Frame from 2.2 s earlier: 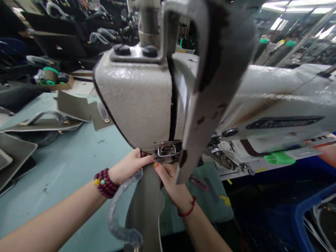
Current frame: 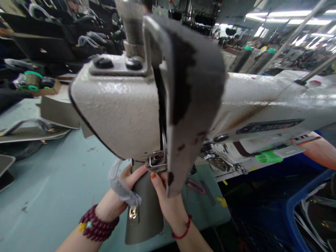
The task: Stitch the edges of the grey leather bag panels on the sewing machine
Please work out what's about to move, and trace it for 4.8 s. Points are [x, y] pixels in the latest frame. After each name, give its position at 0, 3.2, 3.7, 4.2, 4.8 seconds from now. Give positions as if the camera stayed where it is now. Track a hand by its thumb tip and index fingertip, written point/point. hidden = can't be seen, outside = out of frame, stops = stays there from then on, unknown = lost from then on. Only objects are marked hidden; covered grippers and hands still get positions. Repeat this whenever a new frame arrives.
grey leather bag panel with wrapped handle: [145, 206] hidden [141, 192] [142, 187] [141, 179]

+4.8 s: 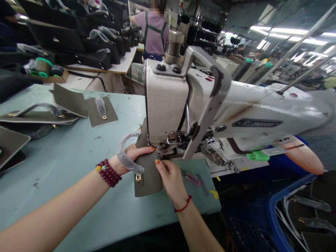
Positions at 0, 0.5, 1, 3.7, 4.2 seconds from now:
grey leather bag panel with wrapped handle: [148, 165] [152, 169] [150, 166] [146, 168] [143, 171]
left hand: [156, 148]/[158, 147] [158, 152]/[157, 147] [159, 160]/[158, 154] unknown
right hand: [157, 160]/[159, 174] [164, 166]/[164, 176] [167, 160]/[168, 170] [163, 172]/[158, 188] [162, 172]/[159, 187]

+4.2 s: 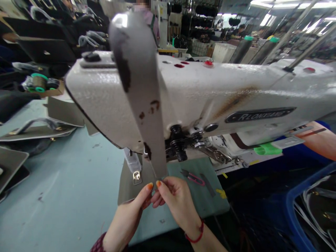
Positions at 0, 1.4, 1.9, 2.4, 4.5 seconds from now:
grey leather bag panel with wrapped handle: [138, 178] [129, 161] [128, 160] [128, 170] hidden
left hand: [151, 184]/[155, 187] [146, 159]/[136, 172] [150, 165]/[151, 178] [130, 201]/[128, 187] unknown
right hand: [156, 179]/[156, 194] [152, 172]/[146, 185] [154, 180]/[152, 196] [167, 169]/[162, 178] [155, 158]/[147, 174]

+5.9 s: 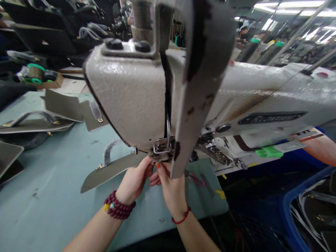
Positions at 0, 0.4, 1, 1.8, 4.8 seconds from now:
grey leather bag panel with wrapped handle: [116, 170] [116, 169] [113, 173] [111, 175] [117, 195]
left hand: [154, 155]/[150, 170] [155, 159]/[149, 176] [155, 156]/[149, 172] [154, 154]/[147, 166] [155, 159]/[154, 150]
right hand: [159, 161]/[152, 172] [157, 158]/[153, 172] [162, 168]/[153, 182] [156, 177]/[148, 193] unknown

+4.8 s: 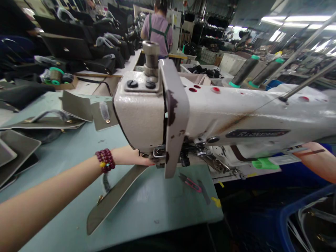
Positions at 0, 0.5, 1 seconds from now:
grey leather bag panel with wrapped handle: [118, 193] [122, 202] [125, 212]

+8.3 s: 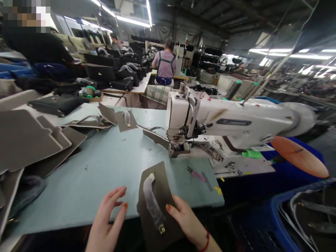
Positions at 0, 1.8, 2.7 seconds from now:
grey leather bag panel with wrapped handle: [158, 206] [168, 206] [160, 140]
right hand: [167, 205]/[160, 198] [192, 193]/[187, 203] [168, 155]/[165, 168]

